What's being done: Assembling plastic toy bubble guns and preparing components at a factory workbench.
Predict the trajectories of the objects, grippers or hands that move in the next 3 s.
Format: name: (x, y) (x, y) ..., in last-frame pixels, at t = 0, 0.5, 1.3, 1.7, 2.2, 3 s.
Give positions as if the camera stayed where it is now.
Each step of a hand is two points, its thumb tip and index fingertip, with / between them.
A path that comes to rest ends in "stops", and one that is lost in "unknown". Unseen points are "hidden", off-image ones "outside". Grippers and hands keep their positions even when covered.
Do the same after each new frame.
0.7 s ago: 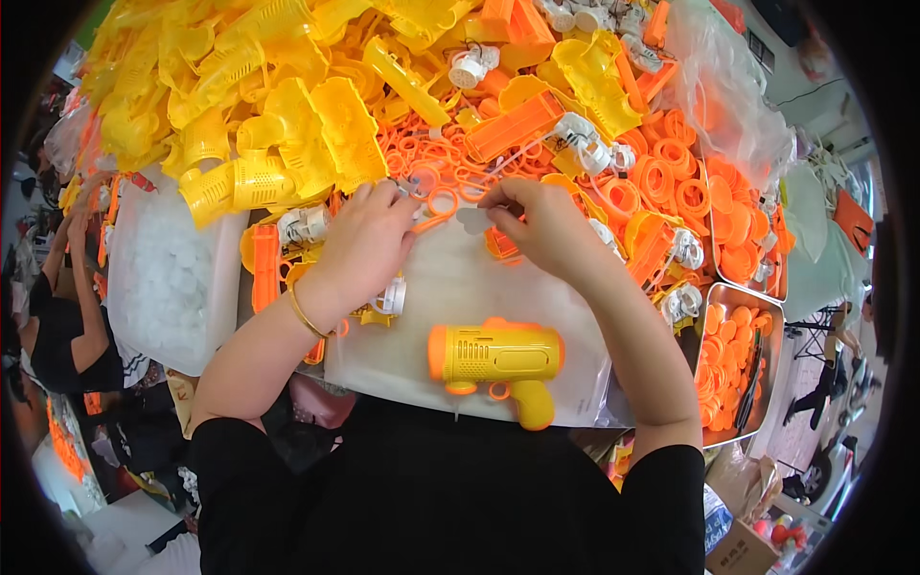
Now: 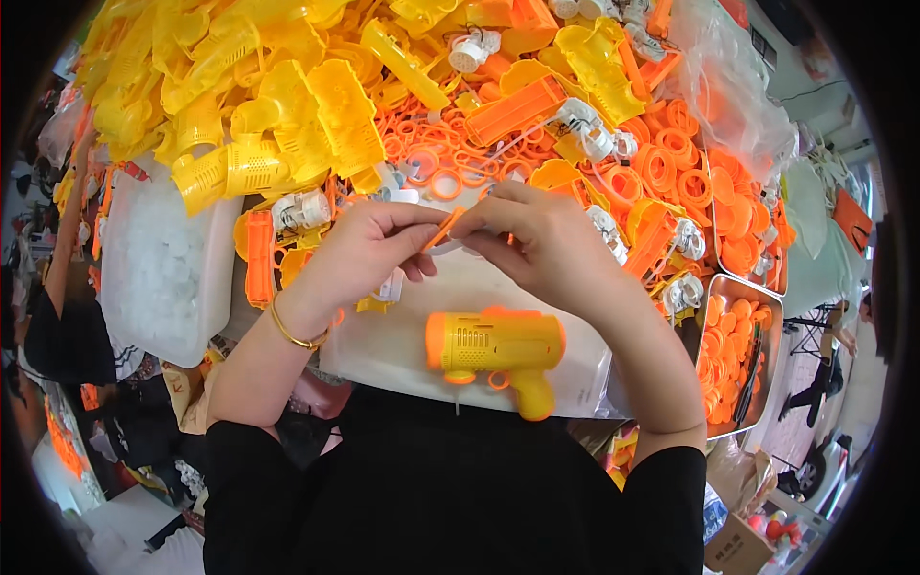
orange oval plastic loop: hidden hidden hidden hidden (463, 190) (493, 271)
bunch of translucent white strips: hidden (504, 223) (506, 184) (529, 203) (471, 218) (509, 270)
left hand: (428, 230)/(448, 218) (450, 248)/(478, 233) (445, 188)/(443, 184) (433, 138)/(433, 128) (447, 198)/(464, 187) (487, 273)/(523, 260)
right hand: (475, 243)/(467, 231) (483, 238)/(488, 223) (515, 187)/(510, 173) (536, 202)/(524, 189) (492, 212)/(480, 194) (520, 262)/(519, 247)

